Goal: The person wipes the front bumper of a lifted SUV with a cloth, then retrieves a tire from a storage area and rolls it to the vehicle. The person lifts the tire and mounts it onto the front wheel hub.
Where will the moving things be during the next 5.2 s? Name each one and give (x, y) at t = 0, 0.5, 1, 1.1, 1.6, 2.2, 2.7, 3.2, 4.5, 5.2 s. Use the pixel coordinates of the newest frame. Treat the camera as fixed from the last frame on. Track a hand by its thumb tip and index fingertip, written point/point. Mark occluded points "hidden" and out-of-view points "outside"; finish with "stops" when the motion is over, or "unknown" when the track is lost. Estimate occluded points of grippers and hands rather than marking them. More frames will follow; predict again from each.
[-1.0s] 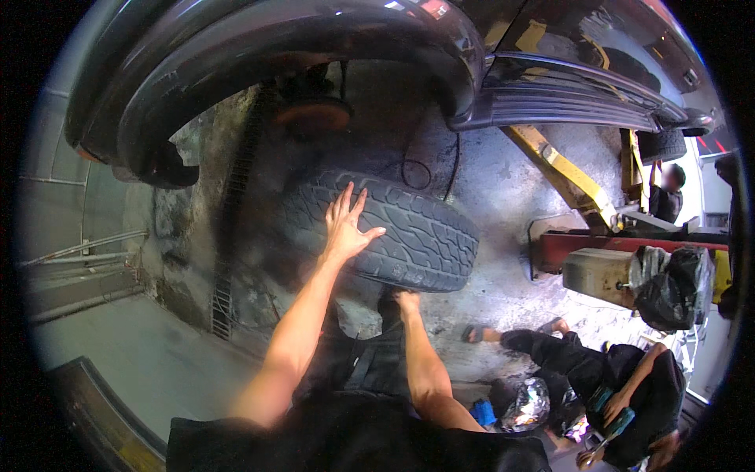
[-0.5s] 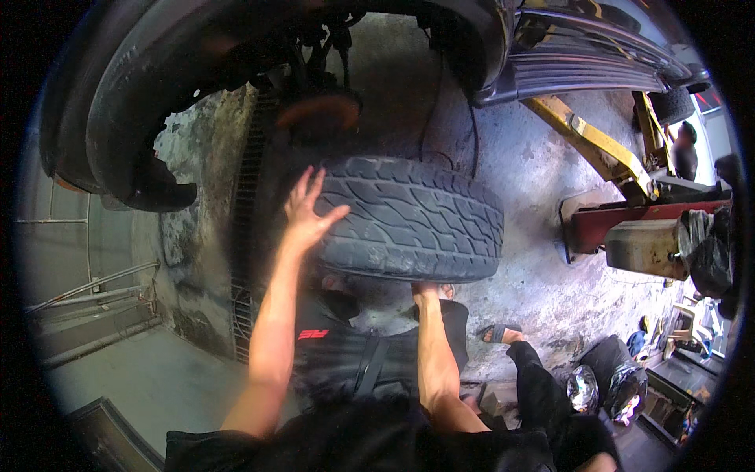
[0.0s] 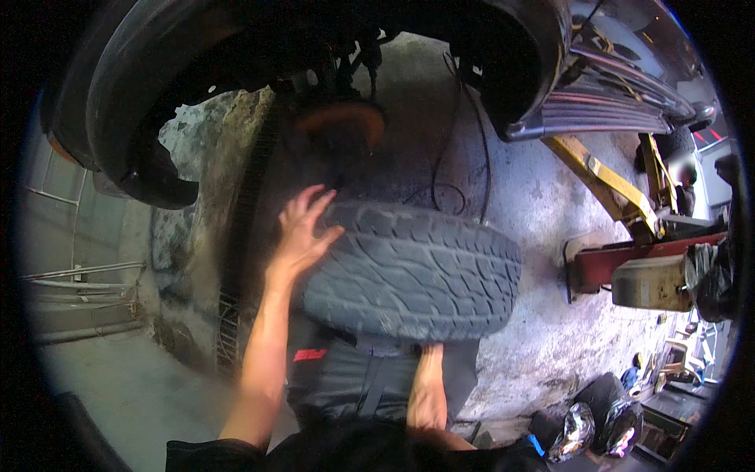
black tire with silver rim: (407, 271) (395, 263) (405, 250) (406, 244) (400, 204) (390, 209) (389, 213) (398, 189) (330, 185) (332, 184)
left hand: (344, 236)/(335, 197) (299, 226)/(302, 215) (307, 315)/(296, 297) (317, 311)/(305, 295) (324, 216)/(307, 209) (298, 215)/(290, 206) (298, 191)/(286, 175) (322, 142)/(330, 128) (210, 202)/(210, 190) (311, 239)/(309, 228)
right hand: (427, 322)/(431, 317) (450, 365)/(455, 359) (487, 316)/(492, 307) (488, 303)/(493, 293) (460, 251)/(463, 239) (437, 244)/(445, 230) (445, 219)/(451, 215) (449, 239)/(458, 231) (336, 212)/(357, 193) (366, 195)/(373, 191)

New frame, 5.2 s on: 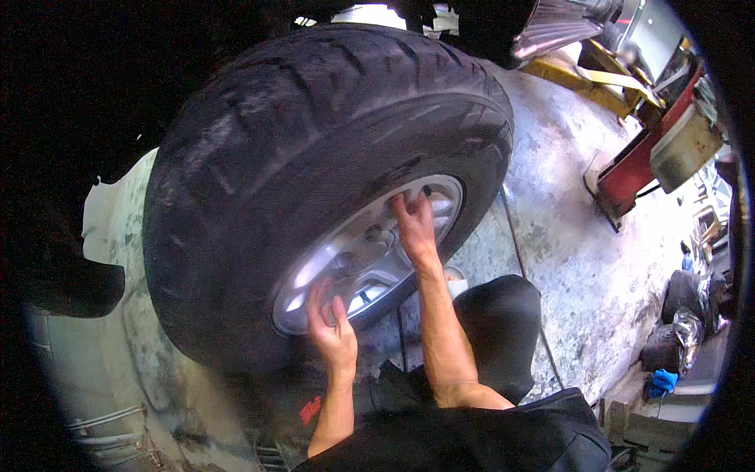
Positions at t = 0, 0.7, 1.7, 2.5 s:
black tire with silver rim: (330, 198) (326, 179) (315, 172) (355, 149)
left hand: (335, 297)/(323, 283) (340, 305)/(321, 298) (294, 315)/(290, 295) (339, 285)/(330, 263)
right hand: (388, 194)/(393, 189) (392, 198)/(404, 191) (400, 206)/(412, 196) (460, 165)/(453, 154)

